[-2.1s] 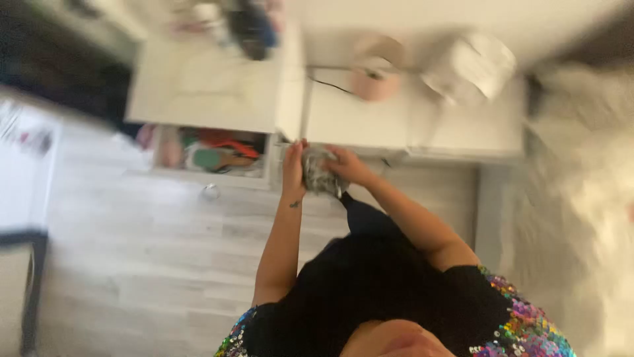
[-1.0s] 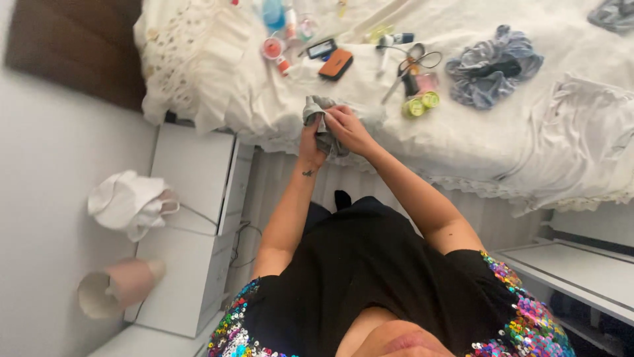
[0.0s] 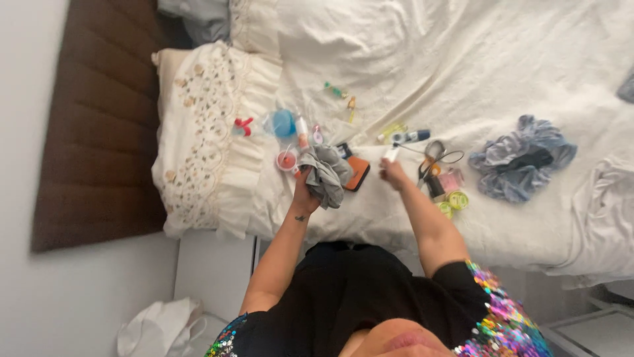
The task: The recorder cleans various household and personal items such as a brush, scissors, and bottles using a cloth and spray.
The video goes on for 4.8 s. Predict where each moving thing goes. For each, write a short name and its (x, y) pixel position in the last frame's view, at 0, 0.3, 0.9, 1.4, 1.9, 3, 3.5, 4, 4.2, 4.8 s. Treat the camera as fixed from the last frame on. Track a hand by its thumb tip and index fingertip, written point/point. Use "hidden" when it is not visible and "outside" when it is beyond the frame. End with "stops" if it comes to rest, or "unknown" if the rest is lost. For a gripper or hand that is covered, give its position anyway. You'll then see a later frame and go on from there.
grey cloth: (327, 174) (352, 144) (342, 100) (374, 128) (351, 107) (328, 193) (252, 276) outside outside outside
white handheld lint remover: (391, 154) (384, 152) (359, 145) (366, 93) (358, 70) hidden (302, 322) outside outside outside
left hand: (309, 165)/(321, 161) (360, 151)/(350, 118) (324, 90)/(332, 81) (367, 144)/(360, 110) (345, 122)/(348, 104) (308, 187)/(300, 166) (255, 279)/(253, 271) outside outside outside
right hand: (382, 157)/(380, 162) (351, 178)/(349, 174) (348, 166)/(359, 142) (362, 164)/(364, 133) (401, 113)/(406, 92) (330, 240)/(321, 196) (306, 346)/(316, 324) outside outside outside

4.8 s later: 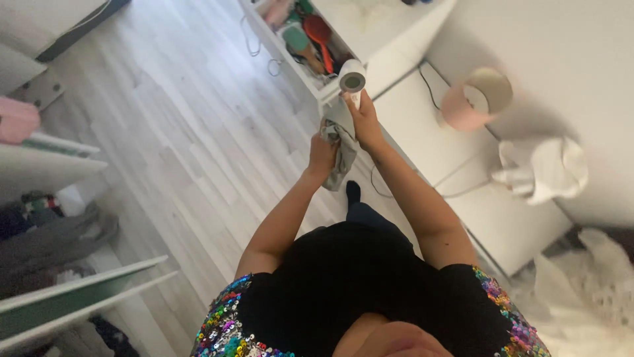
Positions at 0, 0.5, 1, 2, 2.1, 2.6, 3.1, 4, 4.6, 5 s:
grey cloth: (339, 151) (326, 92) (280, 62) (277, 28) (271, 29) (332, 16) (459, 212) outside outside outside
white handheld lint remover: (352, 81) (321, 32) (296, 36) (280, 12) (277, 4) hidden hidden hidden hidden hidden
left hand: (340, 139)/(339, 126) (320, 84)/(320, 78) (272, 49)/(267, 45) (265, 15)/(266, 5) (263, 12)/outside (329, 18)/outside (456, 214)/(486, 198) outside outside outside
right hand: (346, 93)/(342, 92) (321, 41)/(315, 47) (286, 47)/(283, 44) (283, 16)/(274, 18) (275, 11)/(266, 12) outside (475, 218)/(482, 208) outside outside outside

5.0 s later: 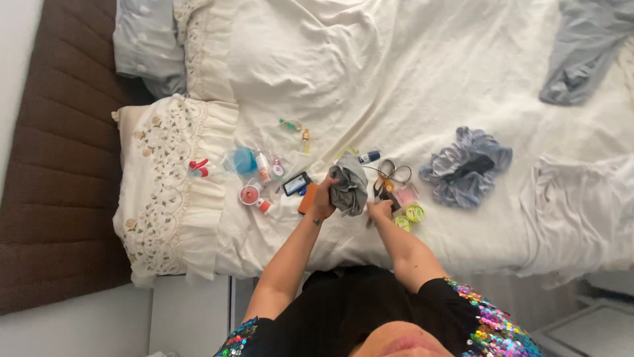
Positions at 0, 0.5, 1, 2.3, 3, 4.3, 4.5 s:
grey cloth: (348, 185) (329, 178) (323, 171) (241, 236) (230, 322) outside outside
orange-handled scissors: (382, 189) (355, 143) (332, 132) hidden (239, 288) outside outside
left hand: (337, 179)/(343, 165) (315, 162)/(324, 157) (330, 172)/(320, 156) (234, 236)/(230, 218) (219, 316)/(188, 301) outside outside
right hand: (367, 200)/(387, 204) (351, 162)/(343, 160) (334, 142)/(325, 135) (269, 249)/(266, 228) (254, 302)/(243, 285) outside outside

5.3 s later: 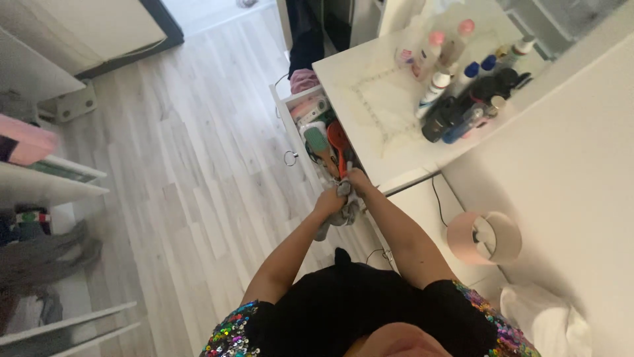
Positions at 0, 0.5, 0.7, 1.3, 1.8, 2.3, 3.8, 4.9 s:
grey cloth: (341, 206) (344, 199) (345, 195) (380, 192) (443, 328) outside outside outside
left hand: (347, 196)/(342, 194) (348, 184)/(344, 179) (348, 180)/(343, 173) (379, 184)/(383, 173) (443, 317)/(460, 312) outside outside outside
right hand: (349, 165)/(345, 176) (357, 165)/(364, 161) (354, 167)/(363, 157) (411, 180)/(385, 177) (462, 341)/(471, 333) outside outside outside

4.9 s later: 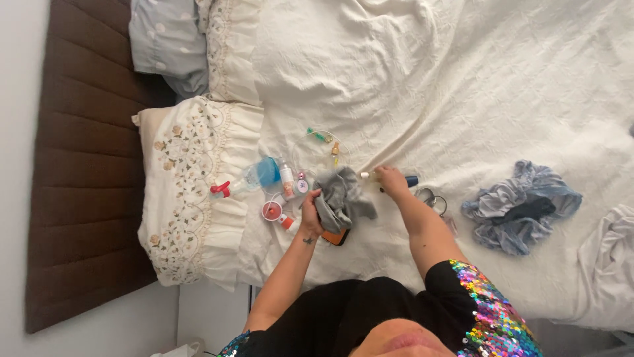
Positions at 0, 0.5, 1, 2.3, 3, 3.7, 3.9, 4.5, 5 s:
grey cloth: (342, 199) (363, 179) (373, 200) (353, 220) (348, 218) (361, 211) (360, 216) (347, 267) (327, 312)
yellow glass perfume bottle: (374, 176) (381, 172) (393, 194) (345, 198) (340, 192) (370, 219) (381, 229) (367, 298) (328, 287)
navy-capped deodorant bottle: (408, 181) (408, 181) (408, 181) (408, 181) (410, 178) (383, 204) (402, 217) (359, 286) (348, 289)
left hand: (319, 190)/(334, 187) (372, 183)/(371, 172) (368, 200)/(367, 179) (338, 199)/(337, 189) (333, 196)/(334, 189) (365, 207)/(363, 193) (357, 214)/(355, 194) (355, 261)/(347, 251) (337, 333)/(335, 328)
right hand: (381, 177)/(375, 169) (370, 194)/(369, 186) (383, 199)/(385, 186) (387, 163)/(396, 168) (403, 176)/(414, 180) (391, 212)/(380, 201) (411, 226)/(389, 208) (352, 302)/(352, 273) (347, 317)/(341, 277)

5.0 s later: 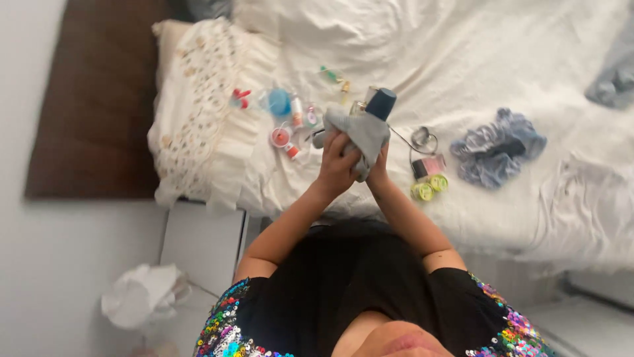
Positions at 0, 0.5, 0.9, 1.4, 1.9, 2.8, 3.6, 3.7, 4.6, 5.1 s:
grey cloth: (355, 137) (317, 222) (285, 321) outside outside outside outside outside outside outside
yellow glass perfume bottle: (363, 103) (316, 181) (236, 352) outside outside outside outside outside outside hidden
navy-capped deodorant bottle: (378, 107) (329, 181) (256, 334) outside outside outside outside outside outside hidden
left hand: (359, 161)/(361, 148) (280, 224)/(295, 202) (256, 328)/(261, 306) outside outside outside outside outside outside outside
right hand: (373, 136)/(367, 114) (340, 178)/(321, 159) (269, 311)/(250, 289) outside outside outside outside outside outside outside

